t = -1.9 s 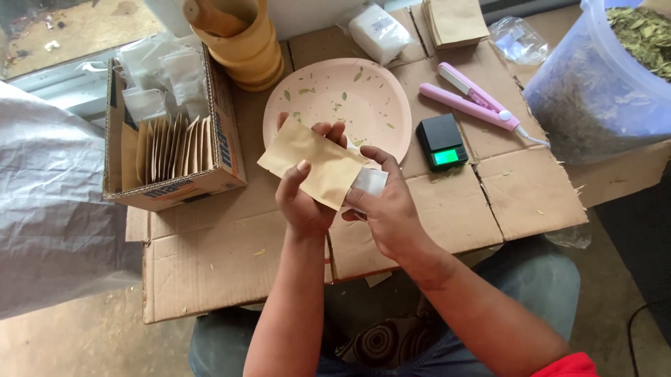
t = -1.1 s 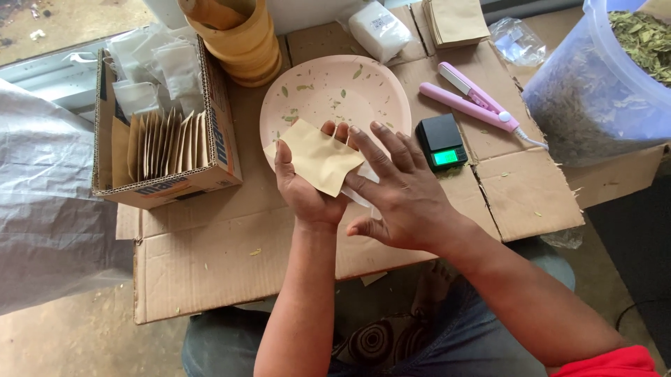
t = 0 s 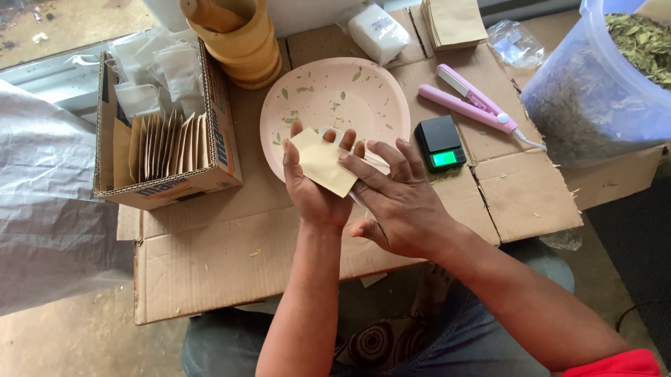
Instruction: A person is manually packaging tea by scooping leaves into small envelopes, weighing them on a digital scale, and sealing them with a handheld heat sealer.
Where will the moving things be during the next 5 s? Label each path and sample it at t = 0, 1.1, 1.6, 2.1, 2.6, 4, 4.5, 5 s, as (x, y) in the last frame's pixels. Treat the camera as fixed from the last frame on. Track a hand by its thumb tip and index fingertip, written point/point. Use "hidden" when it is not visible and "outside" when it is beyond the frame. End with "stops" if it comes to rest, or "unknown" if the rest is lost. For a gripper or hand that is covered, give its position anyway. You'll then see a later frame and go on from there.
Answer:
brown kraft paper envelope: (325, 162) (335, 169) (333, 169) (337, 170) (338, 172) (340, 180) stops
left hand: (286, 144)/(300, 125) (293, 155)/(318, 135) (278, 157)/(318, 131) (289, 157)/(323, 133) (292, 160)/(327, 134) (292, 156)/(322, 141) stops
right hand: (350, 238)/(342, 177) (341, 231)/(340, 158) (350, 235)/(354, 190) (344, 237)/(340, 174) (347, 235)/(344, 167) (340, 231)/(343, 178) (338, 237)/(337, 169) (339, 234)/(354, 195)

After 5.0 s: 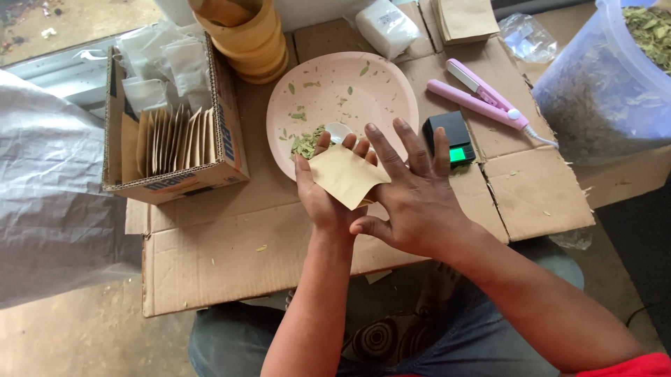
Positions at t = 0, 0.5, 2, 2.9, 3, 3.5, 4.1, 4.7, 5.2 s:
brown kraft paper envelope: (346, 176) (336, 172) (337, 165) (346, 175) (342, 175) (336, 177) (338, 188) (317, 205) (325, 199)
pink handheld heat sealer: (482, 97) (482, 97) (482, 97) (482, 97) (482, 97) (482, 97) (482, 97) (478, 96) (443, 105)
left hand: (297, 154)/(327, 137) (287, 154)/(318, 137) (294, 162)/(294, 134) (332, 186)/(319, 170) (335, 185)/(327, 173) (324, 174)/(320, 170) (326, 171)/(323, 169) (306, 183)/(305, 191) (312, 180)/(315, 179)
right hand: (346, 231)/(361, 192) (358, 229)/(357, 186) (383, 177)/(374, 164) (353, 165)/(355, 153) (353, 164)/(352, 155) (347, 174)/(346, 167) (356, 175)/(355, 167) (480, 120)/(493, 85) (458, 134)/(455, 95)

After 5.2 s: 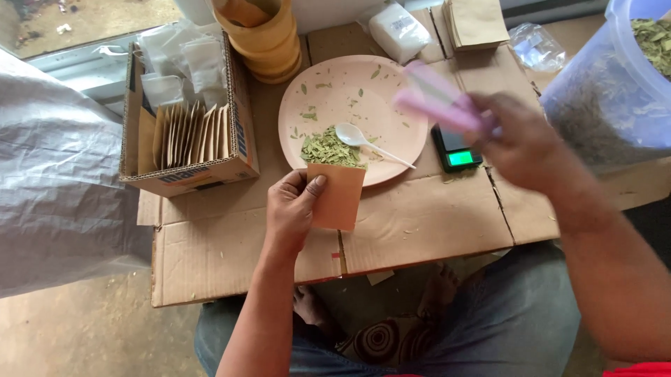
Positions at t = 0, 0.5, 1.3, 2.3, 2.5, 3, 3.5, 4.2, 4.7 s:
brown kraft paper envelope: (334, 196) (341, 197) (350, 198) (352, 204) (352, 205) (354, 204) (355, 203) stops
pink handheld heat sealer: (453, 108) (384, 175) (380, 179) (380, 187) (380, 187) (381, 186) (382, 185) (381, 184) (382, 179)
left hand: (323, 177)/(326, 177) (333, 175)/(335, 177) (339, 183)/(338, 178) (338, 189)/(338, 188) (337, 189)/(338, 186) (338, 190)/(337, 187) (341, 188)/(340, 188) (339, 189)/(338, 185) (337, 190)/(334, 182)
right hand: (468, 136)/(465, 98) (401, 188)/(392, 160) (396, 192)/(387, 165) (397, 198)/(387, 171) (400, 198)/(390, 172) (399, 196)/(389, 170) (400, 196)/(393, 171) (399, 194)/(392, 168) (398, 191)/(393, 165)

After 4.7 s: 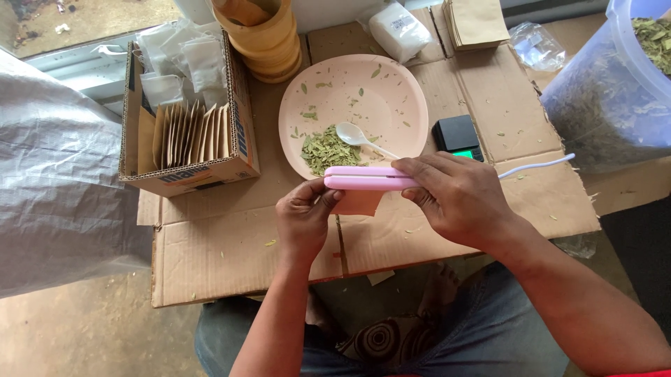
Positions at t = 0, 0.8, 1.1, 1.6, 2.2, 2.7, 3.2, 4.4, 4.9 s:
pink handheld heat sealer: (385, 178) (378, 178) (374, 182) (375, 185) (374, 185) (374, 186) (373, 184) (373, 183) (376, 176)
right hand: (400, 190)/(395, 164) (392, 188)/(388, 165) (387, 193)/(382, 171) (388, 192)/(380, 170) (388, 195)/(380, 172) (387, 194)/(380, 169) (386, 192)/(379, 170) (386, 191)/(378, 170) (392, 185)/(384, 163)

